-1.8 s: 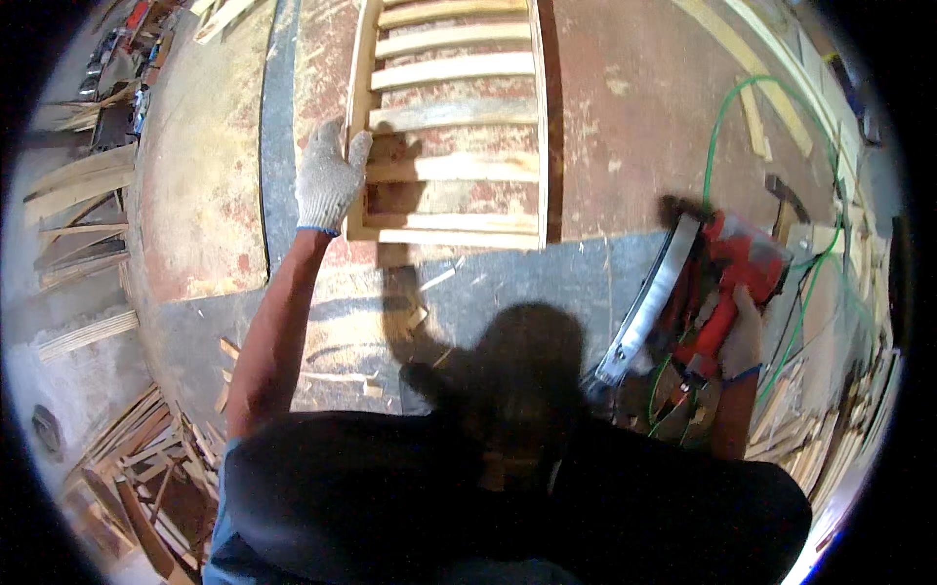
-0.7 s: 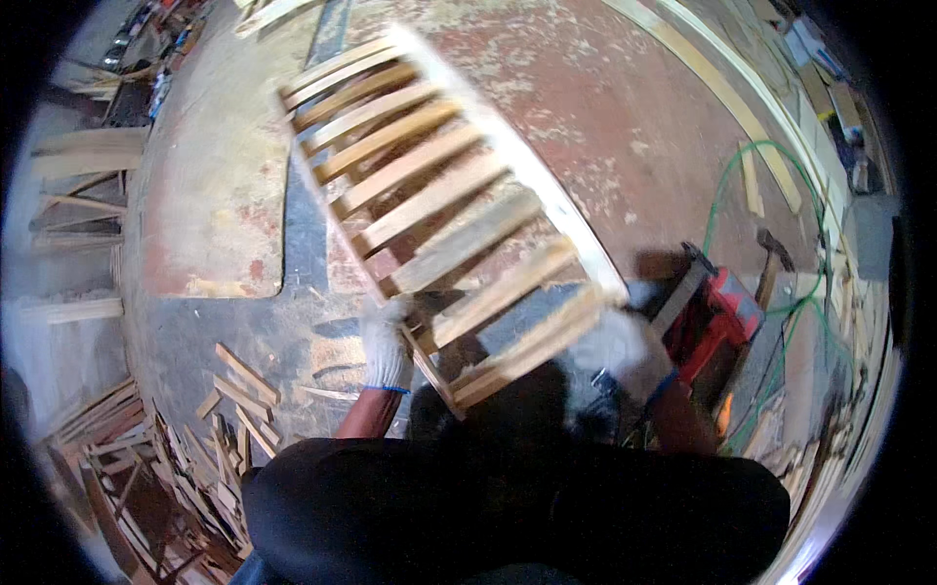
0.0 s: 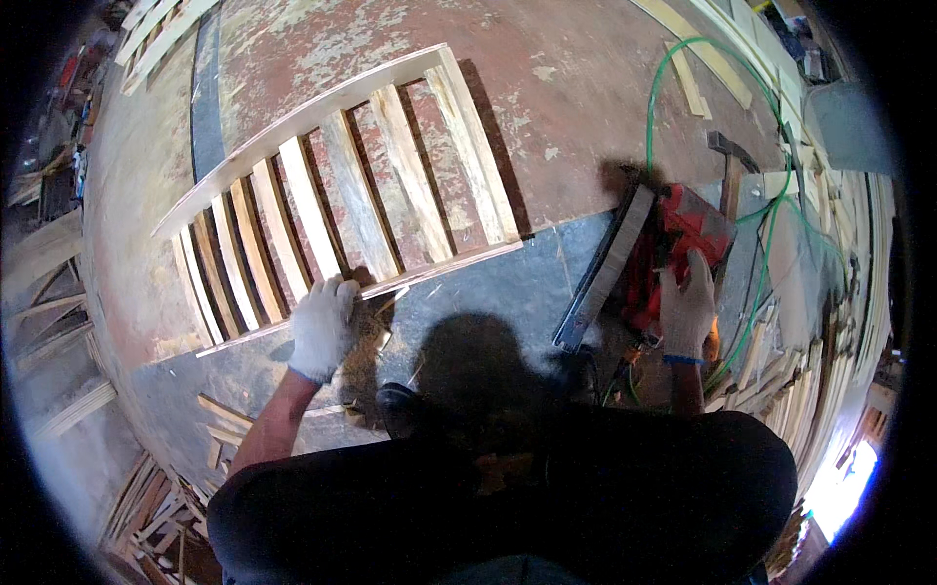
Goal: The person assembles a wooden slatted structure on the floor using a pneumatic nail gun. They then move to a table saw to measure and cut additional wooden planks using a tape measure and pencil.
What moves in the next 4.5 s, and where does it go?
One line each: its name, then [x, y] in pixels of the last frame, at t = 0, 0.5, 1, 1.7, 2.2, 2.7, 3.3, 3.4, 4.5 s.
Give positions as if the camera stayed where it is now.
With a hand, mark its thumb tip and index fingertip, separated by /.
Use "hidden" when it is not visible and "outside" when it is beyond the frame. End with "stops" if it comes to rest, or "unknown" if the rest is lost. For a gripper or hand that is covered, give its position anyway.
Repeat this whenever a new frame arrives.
wooden slatted frame: [334, 205] [393, 173] [431, 172] [427, 173] [429, 171] [429, 174] [424, 174] stops
red pneumatic nail gun: [662, 256] [669, 253] [664, 239] [660, 220] [655, 221] [646, 224] [640, 219] [640, 219] [636, 235]
left hand: [358, 307]/[353, 287] [465, 238]/[451, 228] [527, 86]/[554, 59] [533, 97]/[541, 78] [537, 97]/[543, 77] [535, 96]/[543, 75] [528, 88]/[542, 70] [528, 87]/[542, 69] [532, 74]/[557, 51]
right hand: [670, 268]/[694, 249] [681, 259]/[674, 257] [663, 248]/[656, 265] [662, 245]/[645, 270] [658, 237]/[643, 261] [640, 235]/[635, 257] [642, 230]/[633, 253] [643, 230]/[634, 253] [646, 240]/[630, 256]

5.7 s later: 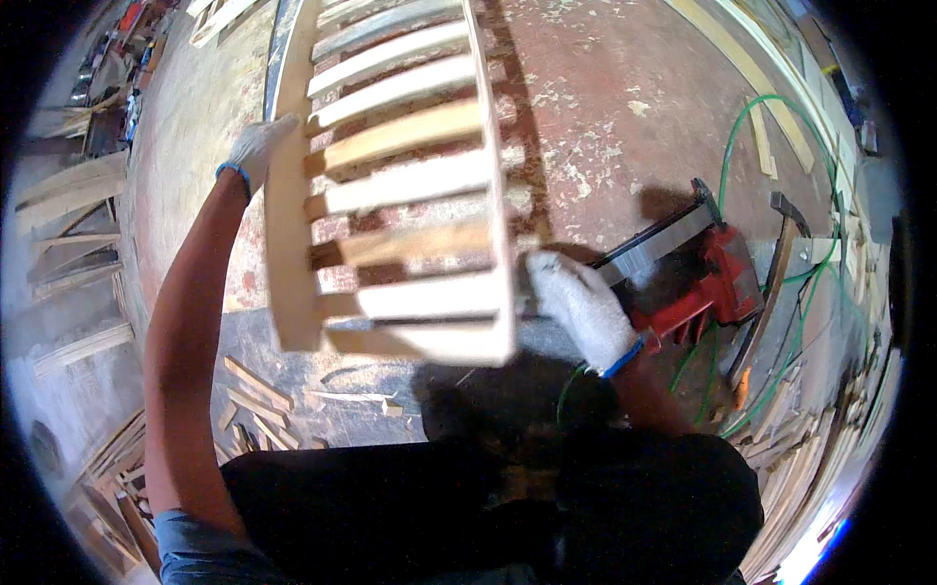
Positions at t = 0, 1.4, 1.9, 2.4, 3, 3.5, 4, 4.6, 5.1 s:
wooden slatted frame: [398, 146] [449, 102] [452, 112] [452, 109] [461, 126] stops
left hand: [296, 120]/[298, 133] [346, 67]/[331, 75] [353, 70]/[334, 63] [349, 70]/[333, 69] [295, 166]/[284, 156] [290, 447]/[287, 444] [338, 473]/[324, 469] [300, 443]/[295, 446] [275, 405]/[273, 411]
right hand: [540, 269]/[523, 268] [575, 223]/[588, 208] [566, 201]/[579, 178] [557, 196]/[568, 176] [613, 206]/[619, 191] [590, 170]/[583, 164] [540, 212]/[546, 216] [540, 237]/[546, 237] [540, 237]/[546, 242]

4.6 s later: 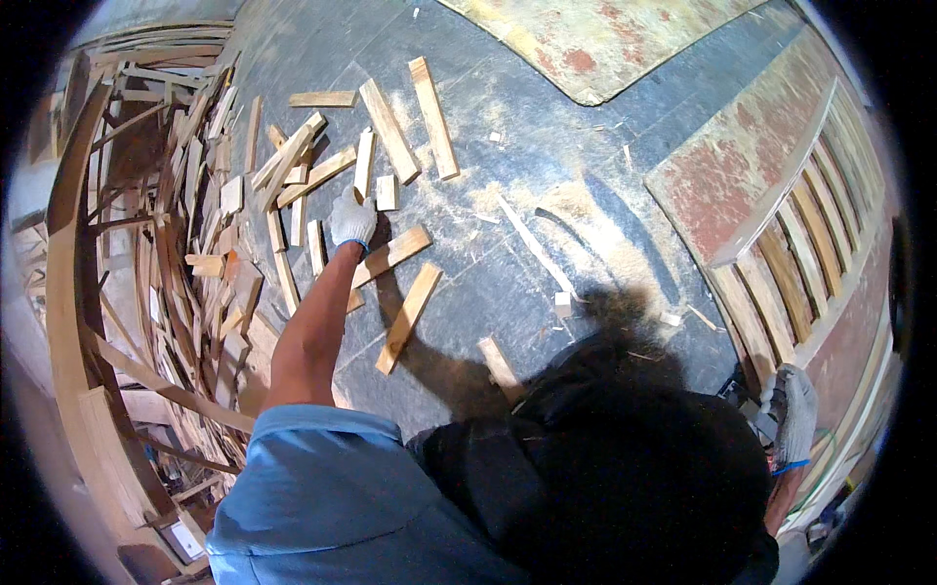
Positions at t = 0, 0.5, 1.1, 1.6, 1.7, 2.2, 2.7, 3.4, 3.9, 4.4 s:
short wooden slat: [316, 175] [316, 175] [316, 175] [316, 175] [316, 175] [320, 181] [351, 172] [650, 185] [764, 343] [763, 334]
left hand: [368, 199]/[356, 195] [402, 147]/[387, 147] [312, 334]/[308, 339] [313, 276]/[307, 274] [320, 228]/[313, 222] [352, 170]/[346, 163] [347, 122]/[364, 123] [691, 147]/[686, 153] [761, 391]/[763, 375] [766, 389]/[761, 367]
right hand: [788, 373]/[780, 370] [786, 371]/[775, 370] [785, 366]/[773, 373] [783, 377]/[773, 385] [784, 379]/[774, 389] [783, 412]/[781, 416] [787, 395]/[775, 403] [783, 394]/[775, 398] [794, 391]/[785, 369] [787, 393]/[778, 375]

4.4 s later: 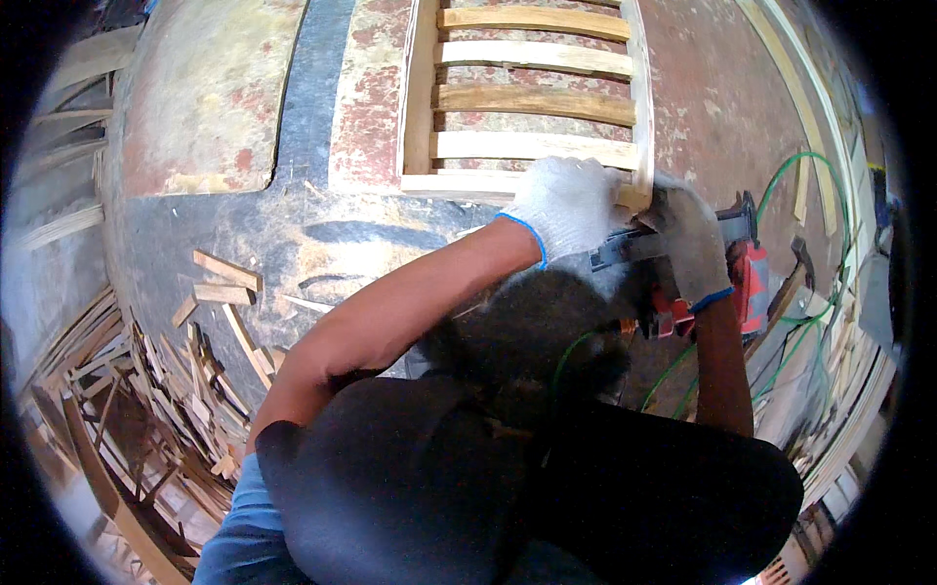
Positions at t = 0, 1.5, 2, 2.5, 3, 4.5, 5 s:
wooden slatted frame: [530, 66] [532, 91] [527, 89] [524, 91] [518, 98] [509, 85] [511, 88]
red pneumatic nail gun: [703, 278] [703, 278] [703, 278] [703, 278] [703, 278] [700, 268] [737, 289]
short wooden slat: [524, 187] [542, 187] [554, 188] stops
left hand: [628, 216]/[605, 199] [622, 204]/[591, 178] [614, 202]/[581, 169] [613, 200]/[586, 170] [610, 201]/[586, 170] [582, 193]/[551, 170] [584, 196]/[554, 166]
right hand: [671, 189]/[646, 181] [651, 197]/[642, 168] [640, 166]/[620, 172] [620, 168]/[612, 164] [620, 168]/[611, 164] [713, 285]/[704, 279] [755, 297]/[744, 313]

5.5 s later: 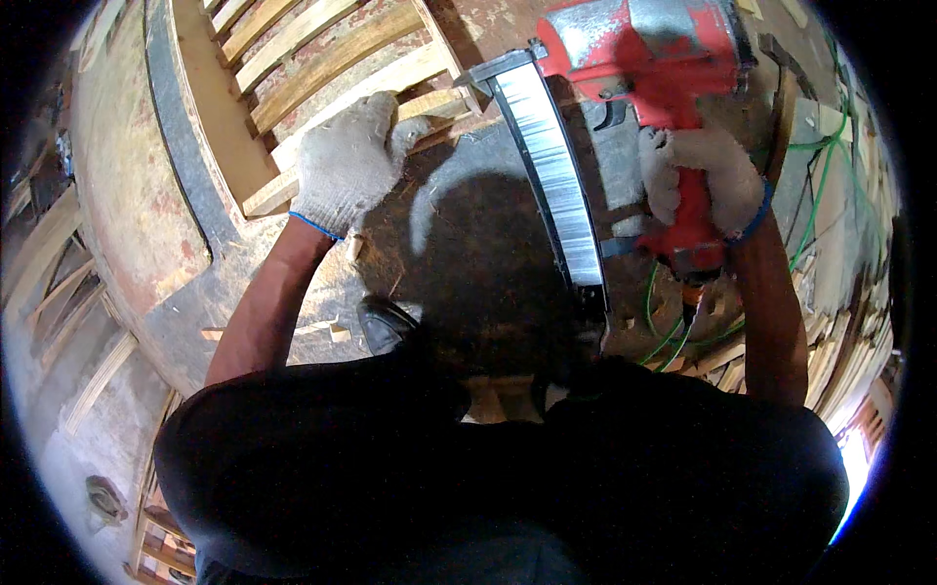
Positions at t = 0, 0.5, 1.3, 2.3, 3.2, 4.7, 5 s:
wooden slatted frame: [322, 66] [318, 62] [320, 63] [322, 64] [312, 26] [279, 126] [268, 141]
red pneumatic nail gun: [637, 124] [638, 136] [619, 136] [620, 126] [664, 113] [655, 96] [655, 96]
short wooden slat: [351, 149] [352, 148] [353, 149] [356, 149] [370, 158] outside outside
left hand: [418, 122]/[385, 111] [412, 124]/[387, 99] [409, 129]/[380, 108] [398, 137]/[383, 112] [206, 72]/[196, 81] [324, 225]/[310, 227] [355, 131]/[343, 67]
right hand: [667, 146]/[672, 186] [678, 152]/[683, 189] [659, 142]/[671, 187] [664, 140]/[671, 183] [696, 160]/[698, 140] [497, 69]/[487, 81] [609, 113]/[612, 110]

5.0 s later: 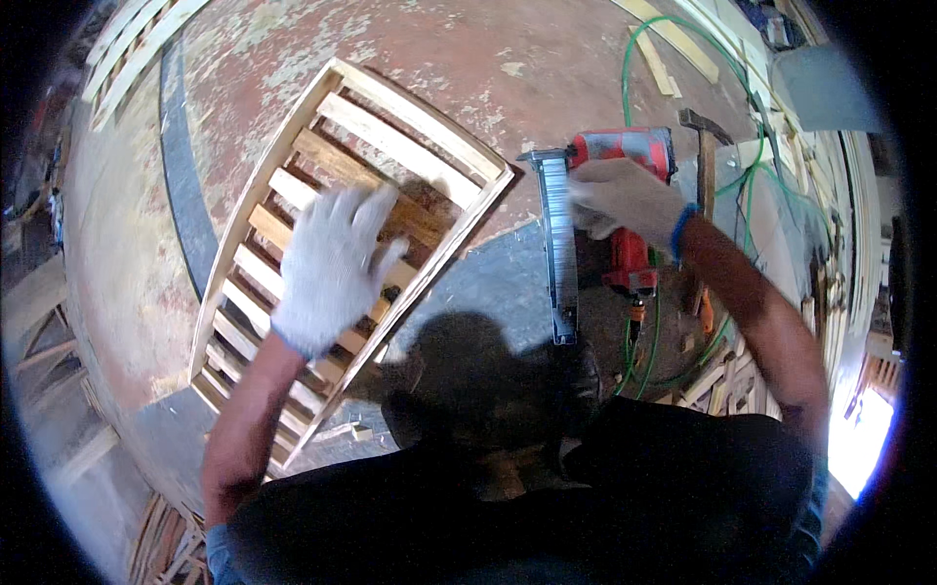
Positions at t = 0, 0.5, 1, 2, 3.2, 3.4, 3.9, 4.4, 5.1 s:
wooden slatted frame: [329, 249] [360, 234] [339, 214] [341, 208] [336, 206] [335, 203] [329, 201] [334, 191] [333, 193]
red pneumatic nail gun: [608, 197] [605, 198] [603, 195] [605, 186] [605, 186] [593, 192] [573, 224] [552, 246] [544, 241]
short wooden slat: [420, 117] [423, 119] [399, 95] stops
left hand: [402, 246]/[394, 194] [426, 149]/[449, 120] [407, 117]/[432, 95] [410, 112]/[433, 105] [407, 127]/[430, 106] [408, 124]/[432, 104] [407, 125]/[427, 104] stops
right hand: [578, 217]/[579, 213] [628, 238]/[637, 237] [609, 207]/[615, 213] [423, 175]/[464, 165] [561, 180]/[598, 178] [601, 199]/[639, 200] [573, 224]/[562, 234] [564, 271]/[539, 275] [554, 261]/[537, 283]

